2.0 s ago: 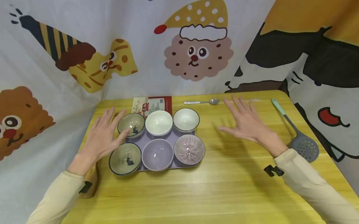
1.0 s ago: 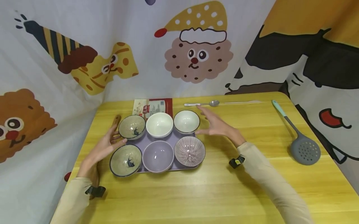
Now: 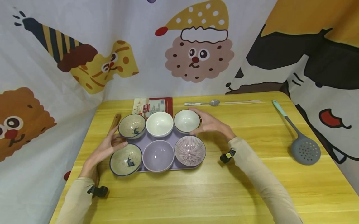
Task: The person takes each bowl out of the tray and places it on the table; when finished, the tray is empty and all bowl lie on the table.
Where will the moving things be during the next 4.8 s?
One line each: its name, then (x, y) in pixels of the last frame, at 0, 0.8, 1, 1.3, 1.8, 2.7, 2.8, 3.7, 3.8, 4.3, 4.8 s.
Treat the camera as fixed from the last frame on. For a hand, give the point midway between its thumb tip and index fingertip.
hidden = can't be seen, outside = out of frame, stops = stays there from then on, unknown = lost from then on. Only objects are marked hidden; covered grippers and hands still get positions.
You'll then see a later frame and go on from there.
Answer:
white bowl with dark rim: (187, 121) (197, 115) (205, 113) (217, 112) (237, 109) (260, 105) (261, 106) stops
right hand: (190, 121) (200, 116) (209, 114) (221, 113) (241, 110) (264, 106) (266, 106) (270, 105) (270, 105) (270, 102) (261, 102)

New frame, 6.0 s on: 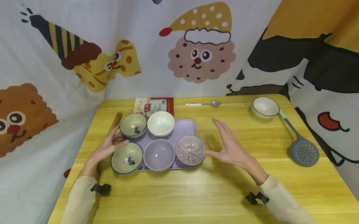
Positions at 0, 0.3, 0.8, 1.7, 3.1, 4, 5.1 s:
pink striped bowl: (191, 151) (191, 151) (191, 150) (194, 148) (243, 133) (269, 130) (276, 130)
right hand: (210, 136) (200, 147) (193, 152) (196, 149) (246, 133) (274, 131) (281, 130)

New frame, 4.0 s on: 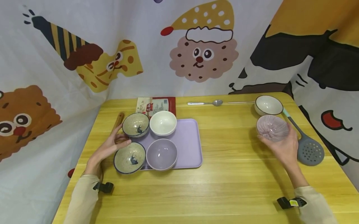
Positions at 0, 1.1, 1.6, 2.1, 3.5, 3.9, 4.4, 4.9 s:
pink striped bowl: (273, 129) (279, 129) stops
right hand: (277, 130) (285, 129) (286, 118) (258, 109) (186, 109) (174, 118) (166, 123) (169, 123)

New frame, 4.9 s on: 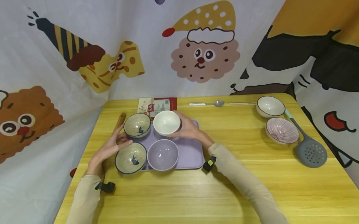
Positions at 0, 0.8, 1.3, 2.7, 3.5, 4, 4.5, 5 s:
plain white bowl: (167, 123) (195, 112) (218, 106) (239, 106) stops
right hand: (170, 124) (199, 114) (221, 108) (243, 107) (234, 106) (208, 115) (180, 138) (169, 153)

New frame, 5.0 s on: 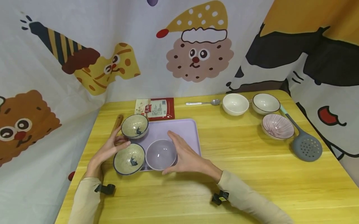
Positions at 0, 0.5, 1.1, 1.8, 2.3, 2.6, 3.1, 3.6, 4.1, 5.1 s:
plain purple bowl: (161, 155) (160, 155) (164, 153) (186, 140) (210, 133) (221, 129) (239, 128) (245, 127) stops
right hand: (166, 153) (164, 156) (167, 153) (188, 141) (213, 134) (224, 131) (242, 130) (249, 129) (248, 128) (227, 103)

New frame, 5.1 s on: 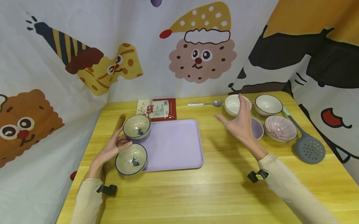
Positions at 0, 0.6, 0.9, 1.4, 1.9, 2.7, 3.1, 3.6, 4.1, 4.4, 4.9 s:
beige bowl with blue motif: (137, 127) (137, 127) (137, 127) (137, 127) (136, 127) (140, 122) (152, 115) (172, 107) (193, 106) (202, 105) (207, 108)
left hand: (127, 134) (127, 134) (127, 134) (127, 134) (127, 133) (127, 135) (129, 137) (130, 138) stops
right hand: (229, 104) (187, 103) (168, 109) (150, 120) (141, 126) (143, 123) (156, 116) (175, 108) (195, 107) (204, 106) (211, 108)

